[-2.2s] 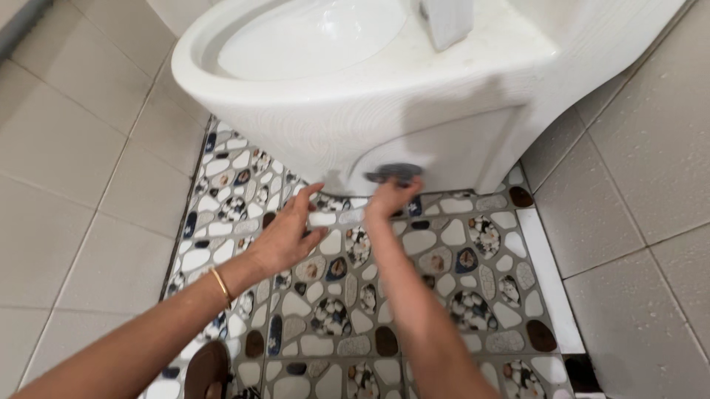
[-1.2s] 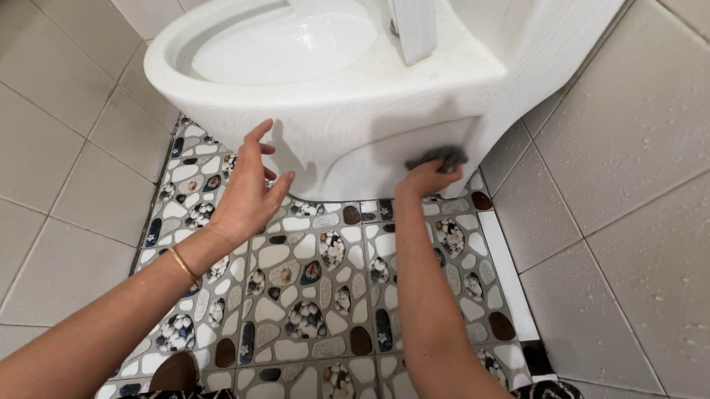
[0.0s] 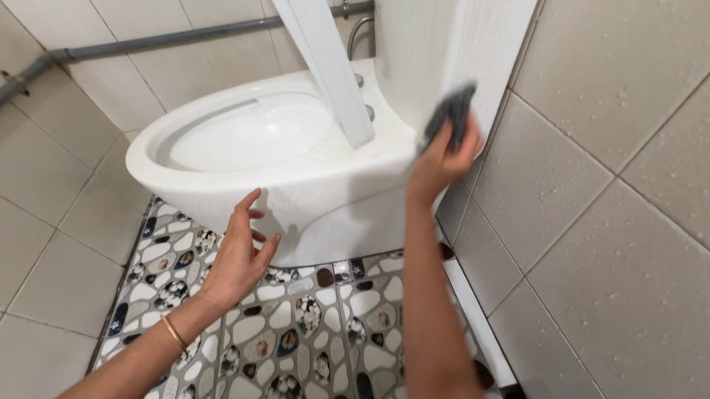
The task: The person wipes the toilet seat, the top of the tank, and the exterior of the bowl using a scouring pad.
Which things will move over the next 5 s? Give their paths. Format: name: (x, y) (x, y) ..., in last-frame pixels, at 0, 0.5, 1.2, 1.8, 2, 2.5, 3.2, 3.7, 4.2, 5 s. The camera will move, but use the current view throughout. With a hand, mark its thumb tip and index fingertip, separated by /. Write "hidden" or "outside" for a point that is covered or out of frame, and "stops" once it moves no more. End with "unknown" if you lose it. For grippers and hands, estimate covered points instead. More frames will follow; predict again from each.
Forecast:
dark gray scouring pad: (450, 113) (477, 119) (506, 127) outside outside outside (476, 97) (456, 111) (470, 113) (291, 156)
left hand: (277, 238)/(253, 190) (295, 232)/(271, 183) (400, 160)/(385, 92) (407, 116)/(382, 46) (409, 106)/(382, 33) (404, 119)/(378, 47) (375, 141)/(351, 70) (318, 142)/(281, 90) (262, 137)/(221, 94) (155, 125)/(106, 91)
right hand: (444, 141)/(459, 132) (467, 132)/(484, 125) (520, 117)/(531, 110) outside outside (545, 14)/outside (475, 102)/(449, 85) (454, 117)/(444, 106) (460, 129)/(448, 112) (301, 163)/(282, 140)

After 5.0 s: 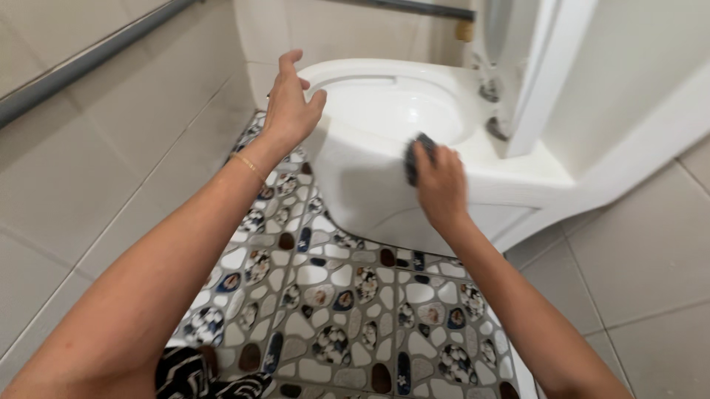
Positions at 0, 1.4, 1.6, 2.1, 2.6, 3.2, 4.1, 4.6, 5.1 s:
dark gray scouring pad: (419, 158) (370, 192) (367, 132) (375, 141) (387, 172) (503, 169) (464, 195) (422, 204) (466, 226)
left hand: (321, 94)/(294, 52) (253, 94)/(231, 67) (260, 102)/(240, 75) (275, 116)/(256, 87) (286, 114)/(264, 84) (292, 124)/(272, 91) (305, 123)/(292, 85) (303, 124)/(289, 88) (302, 131)/(289, 96)
right hand: (425, 167)/(419, 142) (362, 200)/(351, 189) (357, 160)/(351, 152) (381, 167)/(366, 157) (397, 181)/(388, 173) (485, 174)/(502, 168) (452, 198)/(471, 198) (431, 215)/(450, 217) (482, 222)/(491, 218)

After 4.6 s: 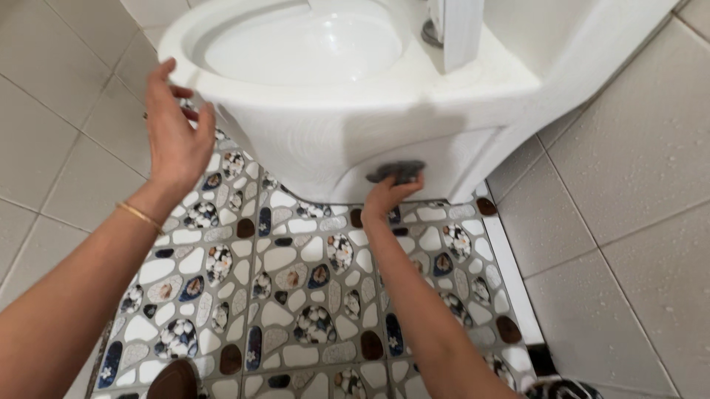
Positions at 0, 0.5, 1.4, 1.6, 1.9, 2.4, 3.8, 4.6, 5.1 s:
dark gray scouring pad: (396, 172) (451, 185) (466, 171) (475, 164) (489, 138) (483, 154) (469, 148) (548, 99) (515, 65)
left hand: (207, 112)/(170, 66) (204, 124)/(169, 77) (279, 140)/(263, 97) (281, 141)/(266, 99) (279, 148)/(266, 106) (284, 144)/(270, 99) (278, 132)/(253, 79) (320, 120)/(289, 62) (314, 116)/(280, 53)
right hand: (408, 182)/(430, 179) (468, 177)/(478, 170) (480, 166)/(486, 159) (482, 168)/(495, 163) (485, 155)/(499, 152) (484, 160)/(494, 152) (488, 135)/(499, 125) (560, 85)/(591, 62) (546, 47)/(533, 8)

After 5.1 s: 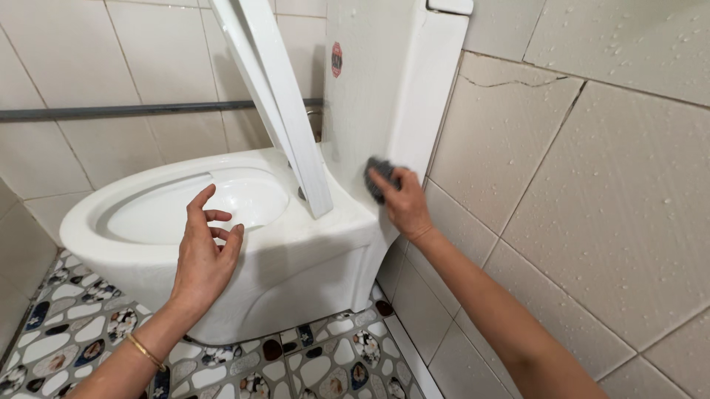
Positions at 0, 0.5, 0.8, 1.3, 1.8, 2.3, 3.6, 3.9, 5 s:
dark gray scouring pad: (380, 178) (376, 184) (392, 16) (400, 45) outside (288, 238) (171, 216) (140, 232) (183, 259)
left hand: (241, 232)/(210, 191) (235, 227)/(200, 189) (229, 234)/(195, 195) (223, 233)/(189, 195) (214, 234)/(177, 196) (185, 224)/(145, 186) (151, 238)/(142, 218) (144, 237)/(123, 225) (179, 249)/(179, 245)
right hand: (396, 166)/(380, 148) (372, 179)/(369, 165) (390, 67)/(382, 47) (405, 79)/(383, 54) outside (298, 247)/(283, 230) (245, 236)/(247, 193) (286, 231)/(282, 207) (268, 206)/(271, 192)

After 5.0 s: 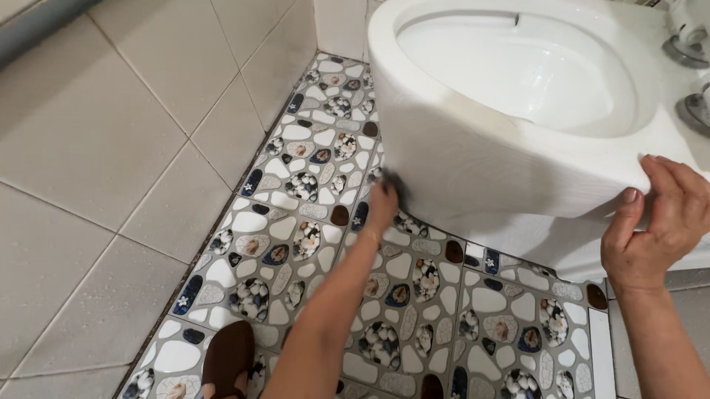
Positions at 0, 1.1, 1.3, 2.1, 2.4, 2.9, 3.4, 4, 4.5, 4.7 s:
dark gray scouring pad: (389, 184) (429, 203) (419, 168) (401, 122) (426, 195) (446, 127) (441, 141) (391, 117) (382, 131) (417, 190)
left hand: (391, 173)/(388, 167) (424, 193)/(413, 186) (426, 174)/(411, 165) (410, 140)/(400, 131) (422, 185)/(405, 171) (444, 146)/(420, 122) (446, 154)/(423, 133) (401, 130)/(389, 120) (388, 142)/(380, 142) (412, 181)/(400, 171)
right hand: (635, 185)/(647, 165) (623, 180)/(637, 157) (629, 179)/(643, 156) (636, 180)/(649, 157) (642, 185)/(652, 158) (637, 181)/(647, 156) (631, 176)/(642, 150) (639, 180)/(646, 152) (634, 183)/(639, 158) (638, 178)/(641, 154)

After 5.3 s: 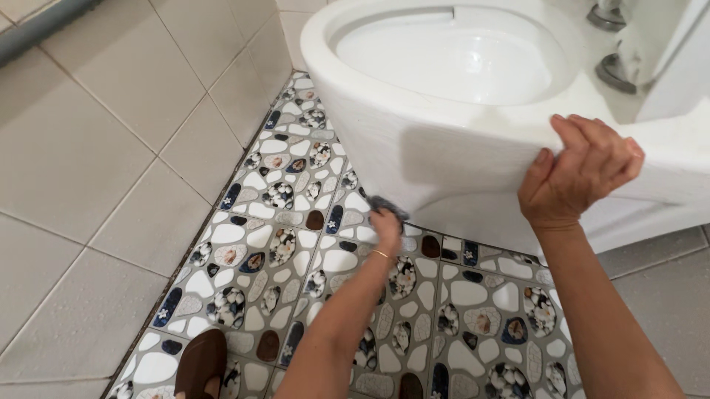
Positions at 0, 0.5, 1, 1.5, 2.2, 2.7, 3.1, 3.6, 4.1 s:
dark gray scouring pad: (387, 207) (497, 185) (491, 202) (507, 189) (547, 201) (553, 228) (453, 251) (439, 250) (471, 258)
left hand: (380, 203)/(378, 204) (489, 191)/(465, 167) (466, 216)/(467, 188) (496, 215)/(508, 183) (520, 225)/(567, 195) (529, 246)/(566, 226) (460, 262)/(459, 255) (453, 257)/(462, 252) (477, 266)/(477, 260)
right hand: (551, 151)/(553, 128) (566, 166)/(561, 142) (625, 192)/(606, 180) outside outside outside outside outside outside

